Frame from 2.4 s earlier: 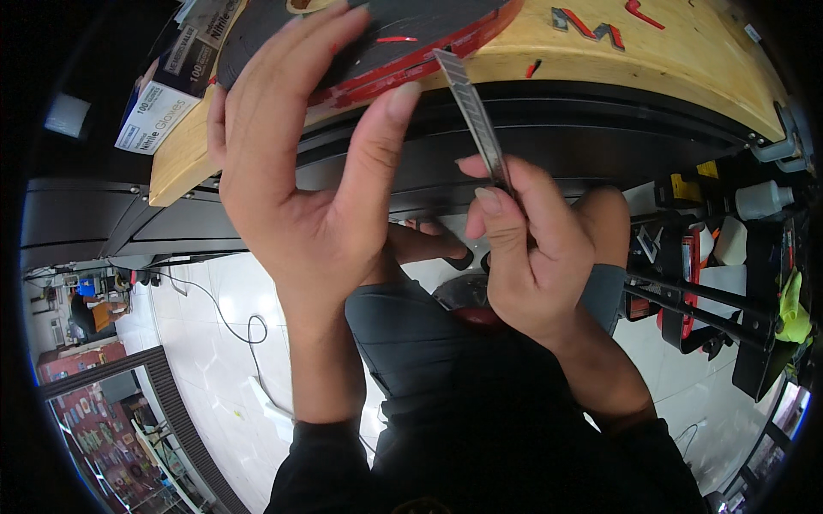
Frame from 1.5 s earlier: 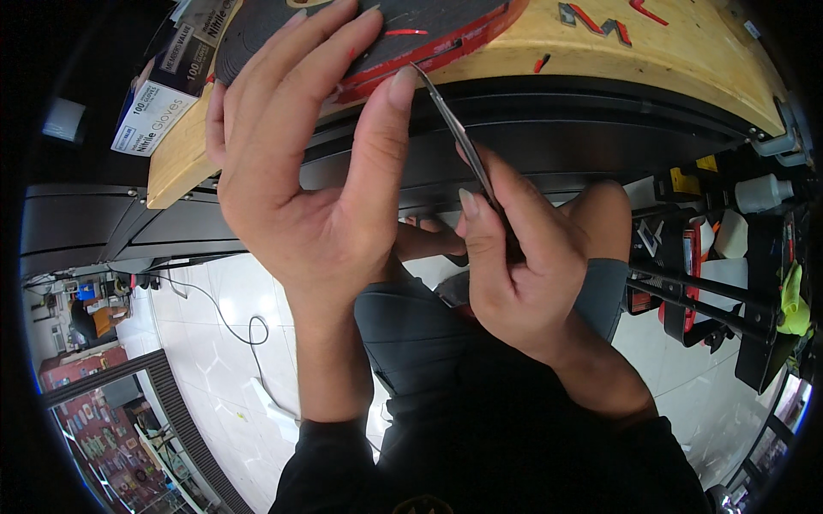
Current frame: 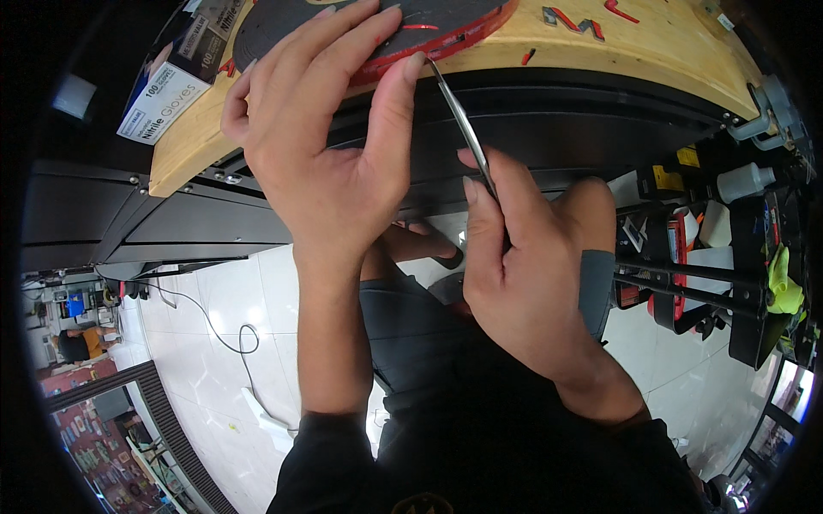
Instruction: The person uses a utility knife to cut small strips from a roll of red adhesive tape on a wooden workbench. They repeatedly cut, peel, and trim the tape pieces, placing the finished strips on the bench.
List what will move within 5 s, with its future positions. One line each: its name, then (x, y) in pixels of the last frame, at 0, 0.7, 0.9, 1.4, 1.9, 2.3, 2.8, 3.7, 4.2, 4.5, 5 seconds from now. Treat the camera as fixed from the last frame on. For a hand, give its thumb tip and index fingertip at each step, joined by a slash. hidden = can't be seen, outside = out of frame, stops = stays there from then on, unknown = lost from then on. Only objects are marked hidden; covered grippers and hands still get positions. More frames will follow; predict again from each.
metal utility knife: (476, 152) (484, 151) (485, 149) (507, 223) (516, 107) (471, 66) (467, 59) (458, 56) (456, 53) (460, 51) (473, 51)
left hand: (406, 65)/(405, 26) (388, 63)/(381, 24) (413, 68)/(408, 22) (405, 74)/(391, 18) (360, 128)/(331, 108) (377, 113)/(352, 86) (375, 102)/(354, 89) (373, 96)/(355, 85) (383, 107)/(365, 92) (352, 111)/(328, 85) (386, 86)/(361, 81)
right hand: (475, 193)/(468, 160) (487, 194)/(477, 169) (490, 192)/(480, 166) (520, 253)/(506, 222) (453, 139)/(456, 126) (402, 90)/(408, 83) (401, 87)/(402, 78) (393, 94)/(387, 93) (393, 92)/(388, 101) (387, 91)/(385, 97) (399, 86)/(398, 91)

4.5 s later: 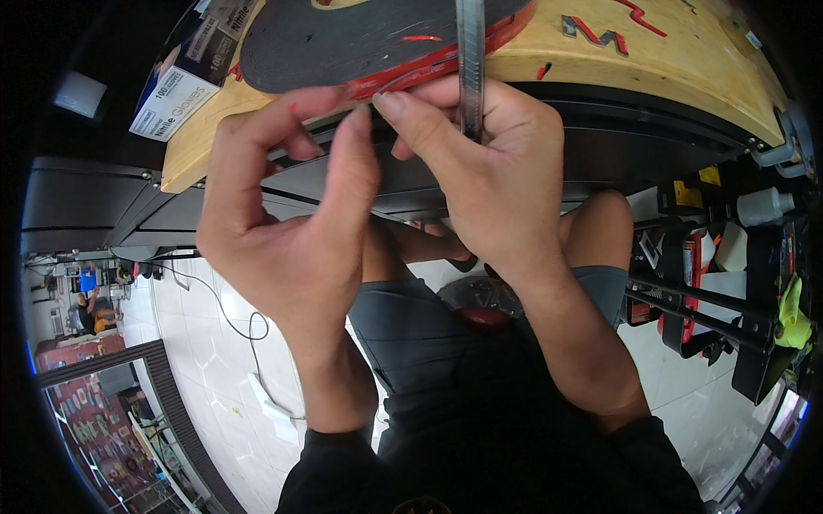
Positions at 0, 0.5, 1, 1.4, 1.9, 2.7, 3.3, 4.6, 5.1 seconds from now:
metal utility knife: (471, 62) (484, 63) (490, 59) (484, 62) (506, 64) (503, 55) (657, 164) (764, 195) (756, 205)
metal letter M emblem: (594, 33) (594, 33) (594, 33) (594, 33) (594, 33) (594, 33) (594, 33) (620, 67) (602, 158)
thin strip of red adhesive tape: hidden hidden (410, 75) (413, 77) (417, 72) (425, 156) (515, 155) (694, 157) (672, 186)
left hand: (356, 124)/(330, 98) (389, 100)/(363, 94) (386, 90)/(362, 87) (384, 108)/(363, 105) (387, 102)/(365, 94) (388, 177)/(365, 176) (463, 169)/(441, 158) (598, 69)/(611, 47) (583, 187)/(576, 133)
right hand: (392, 104)/(391, 109) (403, 100)/(404, 103) (407, 98)/(409, 111) (406, 102)/(410, 113) (417, 92)/(424, 94) (411, 104)/(421, 109) (541, 177)/(551, 137) (711, 172)/(708, 160) (695, 202)/(685, 186)

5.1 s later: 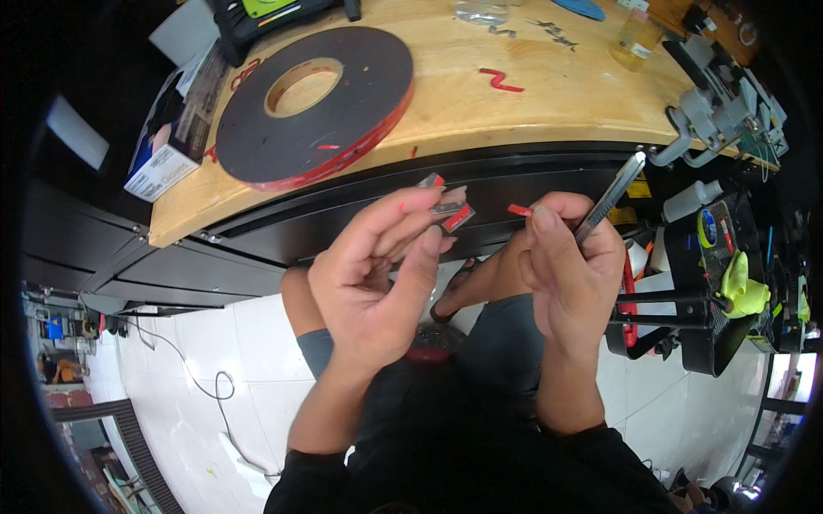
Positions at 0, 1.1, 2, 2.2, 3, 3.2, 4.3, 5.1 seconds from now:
metal utility knife: (607, 202) (513, 194) (507, 184) (510, 183) (496, 205) (492, 206) stops
metal letter M emblem: (446, 206) (421, 236) (422, 241) (422, 241) (410, 249) (412, 250) stops
thin strip of red adhesive tape: (521, 211) (429, 232) (426, 228) (428, 228) (421, 253) (420, 257) stops
left hand: (431, 227)/(428, 193) (419, 253)/(407, 212) (422, 265)/(408, 210) (423, 271)/(404, 206) (386, 245)/(405, 230) (393, 247)/(410, 235) (388, 251)/(407, 237) (402, 264)/(402, 241)
right hand: (541, 217)/(536, 207) (451, 227)/(450, 222) (445, 220)/(446, 224) (447, 220)/(447, 222) (439, 250)/(443, 248) (436, 253)/(442, 253) stops

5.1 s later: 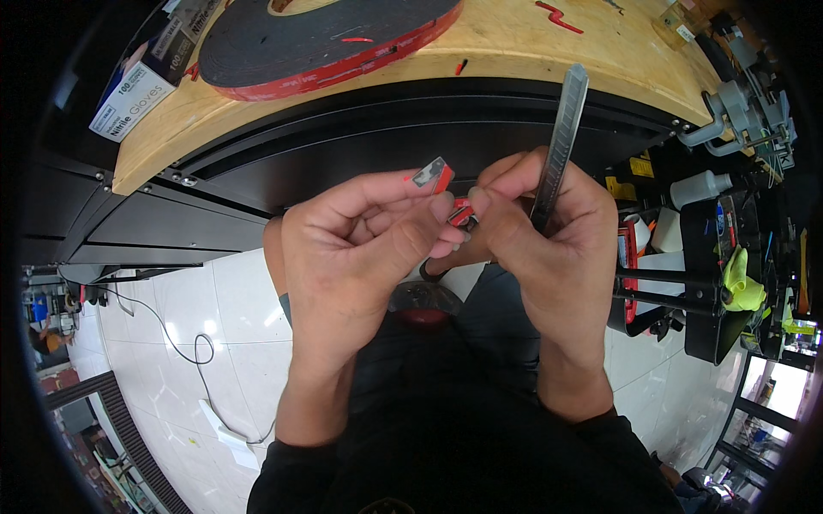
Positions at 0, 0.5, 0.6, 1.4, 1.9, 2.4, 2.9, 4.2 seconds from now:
metal utility knife: (558, 152) (552, 154) (553, 154) (594, 170) (598, 171) (601, 173) (598, 174) (565, 170)
metal letter M emblem: (449, 195) (446, 198) (445, 198) (443, 211) (444, 206) (446, 209) (450, 208) (448, 192)
left hand: (435, 205)/(434, 176) (435, 209)/(428, 183) (434, 207)/(429, 184) (426, 225)/(425, 193) (431, 221)/(430, 189) (433, 227)/(432, 194) (436, 221)/(437, 192) (437, 194)/(441, 177)
right hand: (473, 196)/(486, 196) (470, 200)/(484, 203) (475, 207)/(485, 205) (482, 220)/(494, 212) (485, 216)/(499, 211) (484, 212)/(499, 212) (486, 208)/(501, 208) (480, 204)/(476, 188)

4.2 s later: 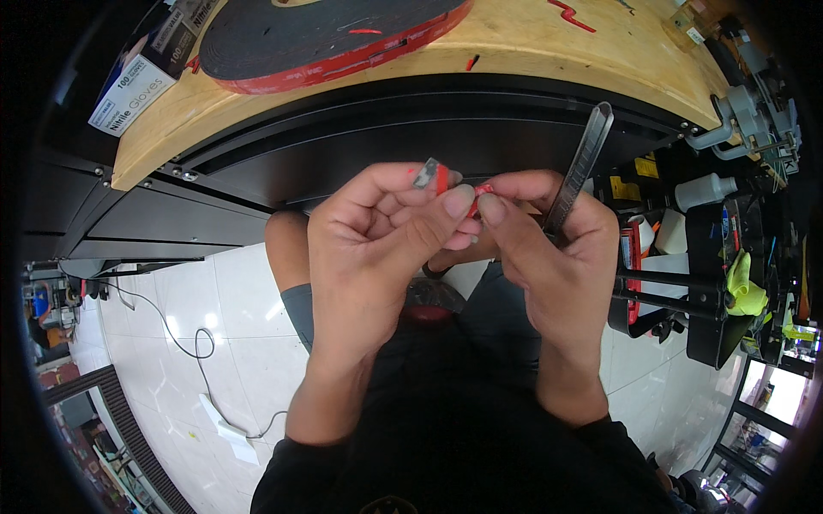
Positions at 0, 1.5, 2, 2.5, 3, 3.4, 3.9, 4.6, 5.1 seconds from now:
metal utility knife: (577, 171) (562, 187) (570, 202) (548, 217) (542, 214) (526, 234) (534, 197) (608, 193) (619, 117)
metal letter M emblem: (457, 190) (463, 227) (449, 255) (443, 252) (440, 261) (423, 245) (442, 217) (526, 201) (540, 119)
left hand: (446, 192)/(449, 175) (434, 238)/(439, 221) (388, 242)/(398, 198) (435, 262)/(431, 242) (438, 266)/(440, 252) (419, 259)/(414, 224) (426, 244)/(426, 229) (398, 222)/(399, 247) (544, 136)/(536, 116)
right hand: (490, 204)/(486, 187) (501, 212)/(474, 200) (482, 237)/(482, 233) (463, 232)/(468, 229) (469, 259)/(458, 250) (447, 249)/(442, 230) (453, 234)/(449, 226) (537, 192)/(540, 190) (551, 120)/(547, 112)

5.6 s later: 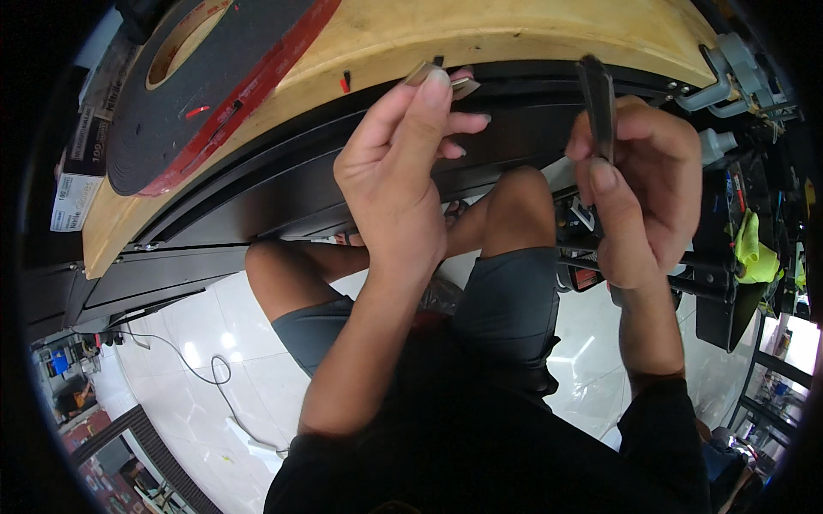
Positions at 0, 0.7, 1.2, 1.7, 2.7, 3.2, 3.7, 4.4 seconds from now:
metal utility knife: (601, 128) (539, 90) (541, 96) (576, 86) (562, 70) stops
metal letter M emblem: (442, 81) (464, 75) (469, 71) (463, 73) stops
left hand: (427, 85)/(439, 73) (458, 88)/(442, 76) (457, 86)/(456, 69) (437, 83)/(455, 65) (433, 79)/(450, 75) stops
right hand: (596, 163)/(606, 113) (601, 100)/(571, 72) (603, 105)/(566, 79) (607, 101)/(601, 71) (599, 84)/(590, 56) (593, 82)/(583, 56) stops

